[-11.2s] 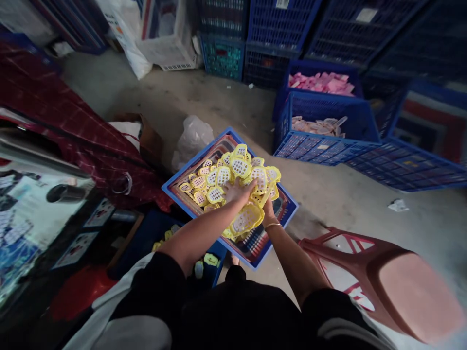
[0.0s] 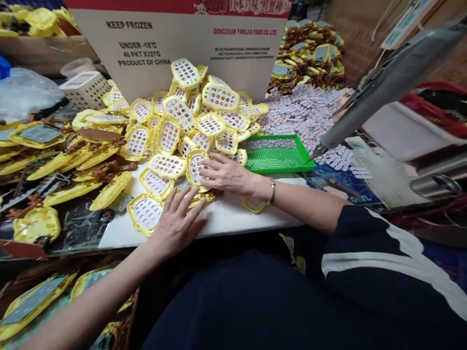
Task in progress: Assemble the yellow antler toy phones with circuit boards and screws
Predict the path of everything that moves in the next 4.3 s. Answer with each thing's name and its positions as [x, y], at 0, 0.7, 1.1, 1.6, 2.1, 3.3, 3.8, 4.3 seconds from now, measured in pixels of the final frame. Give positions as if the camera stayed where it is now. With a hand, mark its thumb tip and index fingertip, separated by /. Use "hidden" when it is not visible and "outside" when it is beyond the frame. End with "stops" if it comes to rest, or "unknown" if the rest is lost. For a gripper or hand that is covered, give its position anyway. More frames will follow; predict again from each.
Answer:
yellow phone front shell: [198, 168] [195, 149] [219, 186] [190, 139] [194, 171] stops
yellow back shell with antlers: [197, 198] [184, 189] [198, 209] [210, 210] [202, 216] [212, 209] stops
green circuit board: hidden hidden [182, 190] [182, 190] [182, 190] [207, 187] [230, 192] [235, 197]
left hand: [201, 214]/[207, 199] [176, 198]/[181, 197] [189, 218]/[197, 218] [201, 222]/[208, 220] [187, 204]/[189, 194] [214, 216]/[204, 206] [223, 212]/[219, 201] [222, 211]/[219, 217]
right hand: [205, 180]/[203, 181] [189, 165]/[185, 162] [214, 195]/[216, 197] [183, 143]/[187, 149] [214, 200]/[215, 201] [220, 192]/[215, 176] [234, 197]/[235, 195] [239, 201]/[239, 201]

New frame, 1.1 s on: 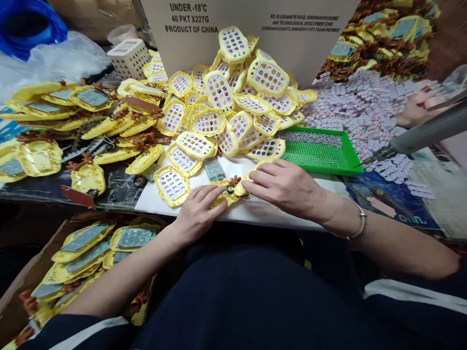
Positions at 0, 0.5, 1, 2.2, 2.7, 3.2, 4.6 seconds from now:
yellow phone front shell: [254, 175] [232, 120] [227, 155] stops
yellow back shell with antlers: [226, 193] [237, 197] [230, 201] [241, 196] [244, 197] [240, 195] [238, 195]
green circuit board: [215, 170] [215, 170] [215, 170] [247, 173] [273, 183] [273, 189] [252, 188]
left hand: [218, 201]/[225, 202] [229, 207]/[236, 206] [218, 186]/[221, 177] [244, 204]/[235, 192] [252, 202]/[249, 190] [251, 201]/[245, 206] [243, 207]/[245, 205]
right hand: [251, 183]/[251, 185] [230, 122]/[228, 130] [245, 188]/[245, 189] [253, 181]/[250, 164] [269, 189]/[269, 187] [271, 194]/[270, 194] [254, 188]/[238, 178]

